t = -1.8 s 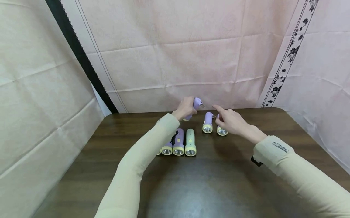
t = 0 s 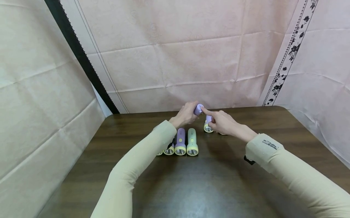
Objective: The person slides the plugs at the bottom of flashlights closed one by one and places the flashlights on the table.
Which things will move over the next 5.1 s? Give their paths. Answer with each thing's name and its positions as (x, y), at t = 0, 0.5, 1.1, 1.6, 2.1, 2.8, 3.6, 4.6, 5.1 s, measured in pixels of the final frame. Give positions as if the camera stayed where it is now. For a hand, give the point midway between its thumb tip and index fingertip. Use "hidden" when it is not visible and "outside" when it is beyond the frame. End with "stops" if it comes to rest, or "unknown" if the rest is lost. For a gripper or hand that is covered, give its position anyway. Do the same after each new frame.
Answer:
purple flashlight with yellow rim: (197, 112) (198, 113) (198, 119) (201, 139) (204, 143) stops
purple flashlight with yellow rim: (208, 123) (208, 123) (208, 123) (208, 123) (208, 123) (208, 123) (211, 123) (207, 111) (200, 111)
left hand: (198, 113) (200, 114) (202, 112) (203, 126) (206, 132) (207, 136) (211, 116) (206, 109) (199, 109)
right hand: (204, 115) (205, 113) (210, 110) (210, 113) (210, 115) (212, 115) (217, 114) (223, 113) (218, 113)

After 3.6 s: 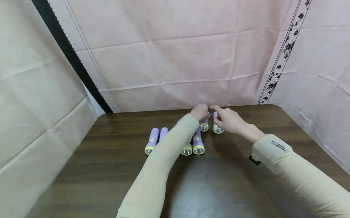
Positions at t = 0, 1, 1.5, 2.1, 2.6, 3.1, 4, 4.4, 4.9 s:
purple flashlight with yellow rim: (205, 122) (201, 111) (194, 110) (192, 112) (193, 111) (194, 113) (202, 119) (208, 138) (209, 143)
left hand: (205, 115) (200, 108) (193, 108) (190, 111) (192, 110) (196, 113) (205, 107) (210, 124) (211, 130)
right hand: (212, 113) (217, 112) (212, 112) (206, 114) (203, 115) (202, 114) (213, 108) (214, 109) (215, 111)

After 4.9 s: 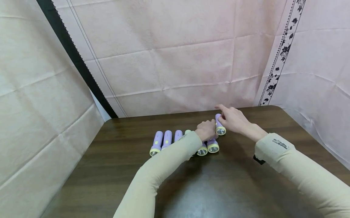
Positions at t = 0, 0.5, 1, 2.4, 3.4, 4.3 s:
purple flashlight with yellow rim: (220, 125) (220, 125) (225, 123) (210, 113) (209, 116) (225, 139)
left hand: (213, 131) (218, 127) (223, 117) (208, 111) (211, 113) (225, 125)
right hand: (216, 112) (222, 111) (229, 111) (222, 110) (218, 110) (223, 105)

